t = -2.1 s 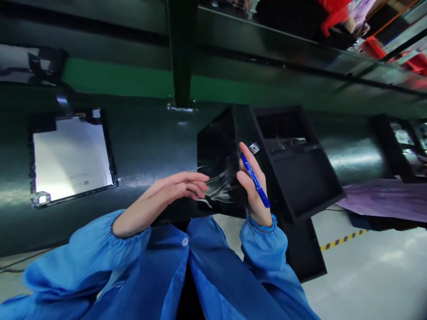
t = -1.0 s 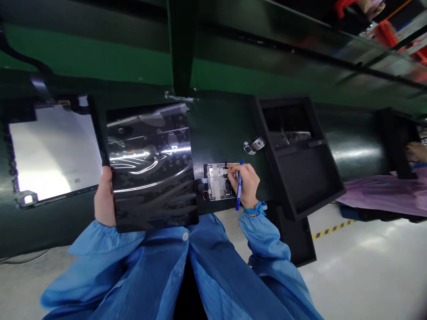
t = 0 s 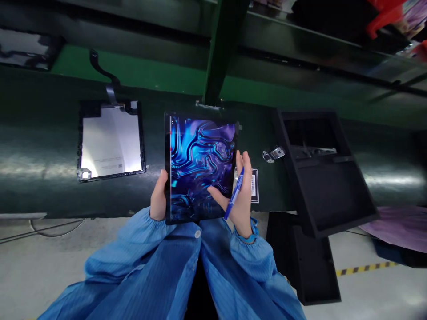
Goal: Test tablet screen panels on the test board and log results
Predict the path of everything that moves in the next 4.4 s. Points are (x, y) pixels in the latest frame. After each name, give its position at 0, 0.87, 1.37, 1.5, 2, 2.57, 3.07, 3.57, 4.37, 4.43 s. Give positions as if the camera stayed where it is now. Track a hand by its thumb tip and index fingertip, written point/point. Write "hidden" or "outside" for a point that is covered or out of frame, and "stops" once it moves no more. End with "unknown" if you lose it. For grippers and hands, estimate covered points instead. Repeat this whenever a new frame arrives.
tablet screen panel: (201, 169) (202, 175) (200, 174) (200, 173) (214, 186) (209, 187) (206, 188) (204, 182) (200, 174) (201, 172)
blue marker pen: (234, 194) (273, 184) (307, 231) (312, 227) (277, 162) (261, 143) (254, 142) (266, 141) (231, 193) (252, 192)
left hand: (167, 165)/(186, 165) (165, 174)/(181, 181) unknown
right hand: (211, 185)/(245, 153) (247, 164)/(250, 166) (273, 210)/(265, 207) (266, 206)/(261, 207) (240, 174)/(260, 118) (251, 123)/(236, 115) (245, 123)/(229, 121) (259, 122)/(240, 124) (217, 181)/(210, 177) (234, 175)/(228, 167)

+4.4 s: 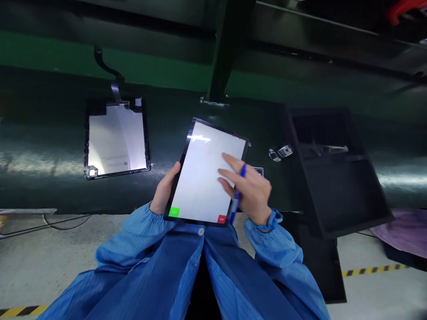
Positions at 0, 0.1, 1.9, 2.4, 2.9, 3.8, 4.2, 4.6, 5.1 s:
tablet screen panel: (206, 173) (206, 173) (178, 160) (161, 159) outside (119, 54) stops
tablet screen panel: (321, 135) (321, 135) (321, 135) (321, 135) (321, 135) (321, 135) (317, 137) (369, 100) (313, 122)
black foam tray: (336, 169) (336, 169) (336, 169) (336, 169) (336, 169) (320, 181) (310, 173) (315, 177) (324, 229)
blue marker pen: (238, 193) (260, 192) (236, 182) (284, 174) (285, 172) (343, 235) (338, 234) (351, 261) (353, 281)
left hand: (181, 162)/(196, 163) (180, 161)/(194, 164) (151, 161)/(161, 159) (132, 157)/(140, 147) (110, 27)/outside (307, 154)/(310, 148) (321, 154)/(342, 143) (360, 111)/(358, 98) unknown
right hand: (223, 180)/(216, 176) (240, 175)/(235, 167) (231, 182)/(238, 175) (278, 163)/(278, 161) (282, 160)/(281, 156) (341, 223)/(364, 236) (342, 230)/(363, 235) (354, 252)/(360, 250) unknown

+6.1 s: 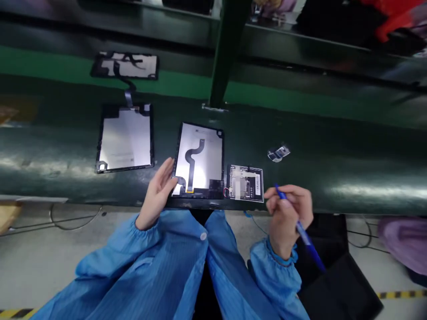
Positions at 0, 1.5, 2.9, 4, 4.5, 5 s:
blue marker pen: (300, 228) (230, 163) (255, 182) (255, 184) (254, 183) (248, 182)
left hand: (178, 176)/(173, 159) (199, 156)/(194, 148) (222, 179)/(223, 179) stops
right hand: (281, 197)/(280, 193) (215, 148)/(214, 148) (243, 168)/(244, 170) (242, 170)/(243, 171) (242, 170)/(243, 171) (231, 178)/(235, 172)

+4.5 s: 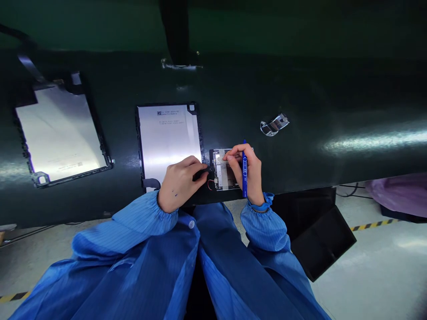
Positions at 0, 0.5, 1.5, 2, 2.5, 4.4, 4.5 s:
tablet screen panel: (170, 149) (170, 149) (197, 146) (186, 146) hidden hidden (186, 158)
blue marker pen: (244, 171) (236, 169) (259, 172) (247, 171) (255, 172) (240, 129) (240, 179)
left hand: (205, 169)/(207, 168) (205, 169)/(208, 169) (157, 164)/(181, 145) (137, 138)/(164, 146) unknown
right hand: (228, 155)/(230, 156) (215, 166)/(220, 158) (224, 182)/(233, 118) (220, 149)/(220, 115) (244, 157)/(241, 160) (215, 111)/(223, 120) (205, 156)/(208, 160)

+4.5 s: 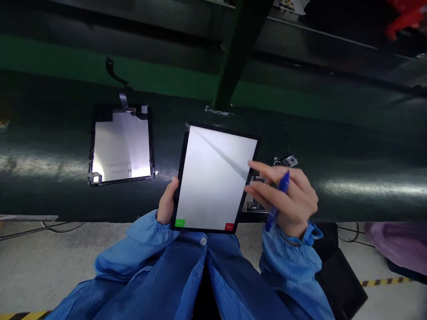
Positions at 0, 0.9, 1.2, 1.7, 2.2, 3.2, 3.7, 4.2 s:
tablet screen panel: (214, 180) (213, 183) (215, 186) (213, 190) (215, 192) (200, 179) (199, 177) (195, 175)
blue marker pen: (278, 201) (281, 189) (275, 164) (272, 150) (263, 149) (284, 162) (231, 206) (266, 201)
left hand: (178, 174)/(192, 180) (186, 178)/(197, 182) (184, 179)/(193, 186) (181, 170)/(189, 168) (187, 168)/(191, 167) (173, 168)/(187, 170) (171, 167)/(184, 170) (162, 171)/(172, 170)
right hand: (248, 181)/(252, 184) (239, 178)/(246, 192) (245, 168)/(255, 115) (261, 131)/(245, 117) (252, 131)/(236, 124) (266, 141)/(265, 136) (217, 191)/(213, 187) (257, 185)/(252, 184)

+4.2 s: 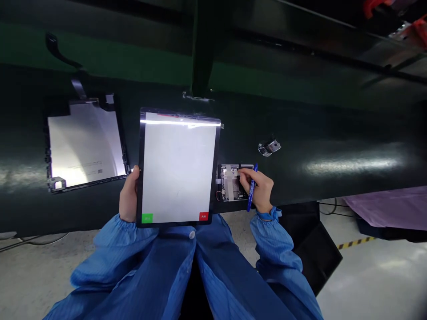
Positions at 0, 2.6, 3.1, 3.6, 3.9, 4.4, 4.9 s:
tablet screen panel: (178, 169) (147, 40) (134, 45) stops
tablet screen panel: (87, 142) (87, 142) (87, 142) (92, 141) (129, 160) (152, 176) (121, 187)
blue marker pen: (252, 188) (279, 157) (279, 162) (255, 185) (246, 188) (246, 173) (191, 200)
left hand: (138, 168)/(149, 165) (144, 40)/(160, 46) unknown
right hand: (242, 173)/(238, 172) (281, 149)/(283, 134) (284, 153)/(286, 138) (240, 182)/(246, 161) (227, 191)/(236, 164) (229, 166)/(232, 142) (181, 200)/(166, 185)

